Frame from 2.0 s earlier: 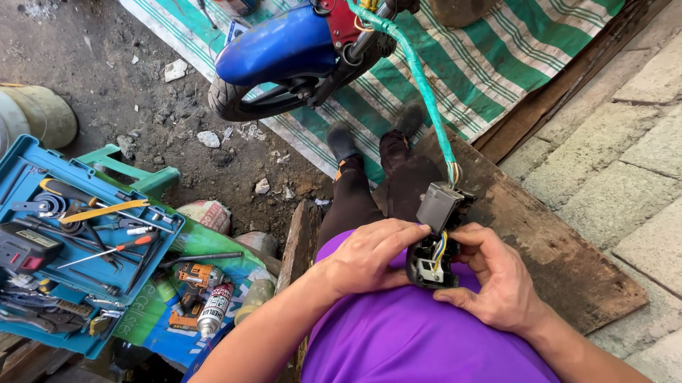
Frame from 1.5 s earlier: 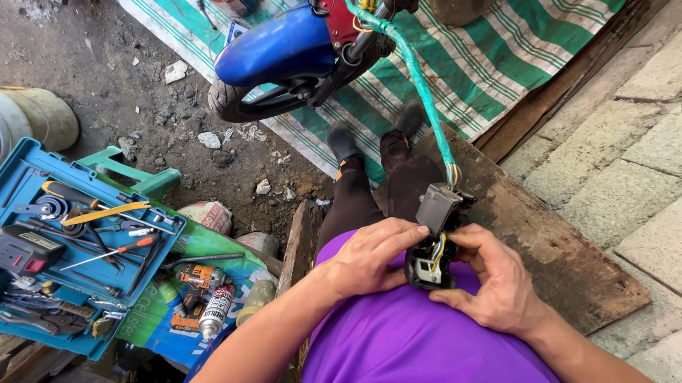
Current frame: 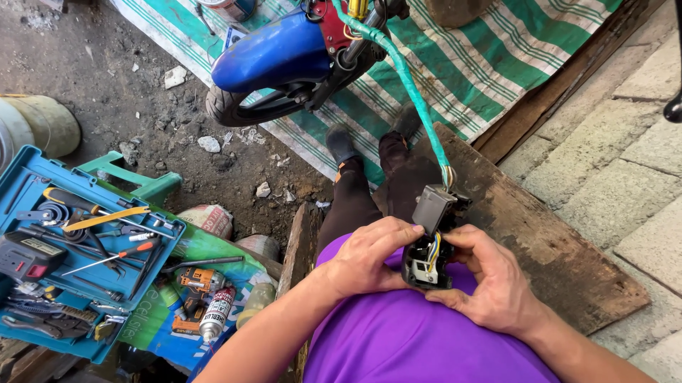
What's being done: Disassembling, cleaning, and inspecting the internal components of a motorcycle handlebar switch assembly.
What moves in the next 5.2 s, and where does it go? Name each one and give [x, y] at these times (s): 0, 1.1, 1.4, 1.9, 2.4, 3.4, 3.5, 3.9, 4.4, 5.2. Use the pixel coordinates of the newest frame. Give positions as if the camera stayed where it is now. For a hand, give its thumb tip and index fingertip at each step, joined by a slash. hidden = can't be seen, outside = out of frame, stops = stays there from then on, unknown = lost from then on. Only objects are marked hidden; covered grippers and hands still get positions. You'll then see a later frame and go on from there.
left hand: [422, 285]/[421, 230] [414, 260]/[417, 236] [410, 265]/[417, 236] [411, 260]/[416, 236] [412, 257]/[419, 235] [415, 272]/[420, 236] [412, 256]/[421, 236] [411, 258]/[418, 234] stops

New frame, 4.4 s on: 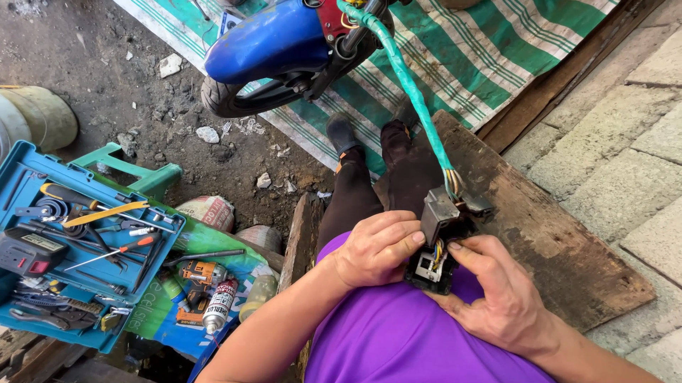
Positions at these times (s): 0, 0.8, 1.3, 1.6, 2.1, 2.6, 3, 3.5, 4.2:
black handlebar switch assembly with wires: [435, 251] [432, 251] [430, 253] [429, 254] [427, 256] [420, 255] [416, 251] [418, 251] [446, 246]
left hand: [411, 263]/[420, 236] [407, 262]/[420, 236] [409, 260]/[419, 237] [414, 278]/[418, 238] [413, 269]/[418, 239] [394, 260]/[408, 250] [397, 274]/[403, 239] [405, 300]/[401, 232] [436, 301]/[425, 229]
right hand: [429, 296]/[456, 247] [425, 299]/[454, 248] [425, 301]/[452, 249] [424, 303]/[452, 246] [425, 305]/[450, 245] [431, 299]/[444, 245] [424, 302]/[432, 237] [424, 302]/[431, 238] [472, 274]/[472, 234]

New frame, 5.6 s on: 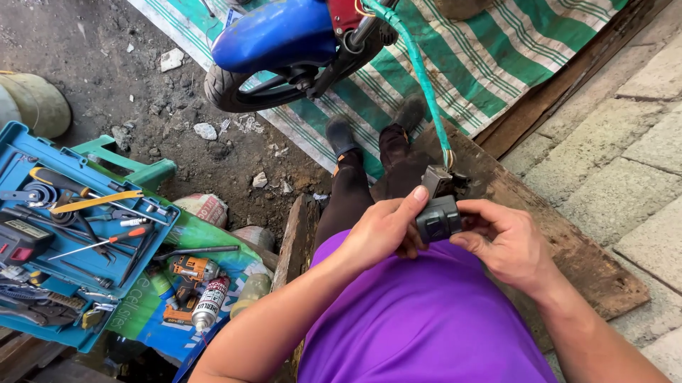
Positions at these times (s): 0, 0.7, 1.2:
left hand: [428, 189]/[429, 227] [436, 267]/[427, 210] [426, 271]/[425, 211]
right hand: [451, 234]/[451, 204] [455, 261]/[462, 211] [462, 269]/[465, 218]

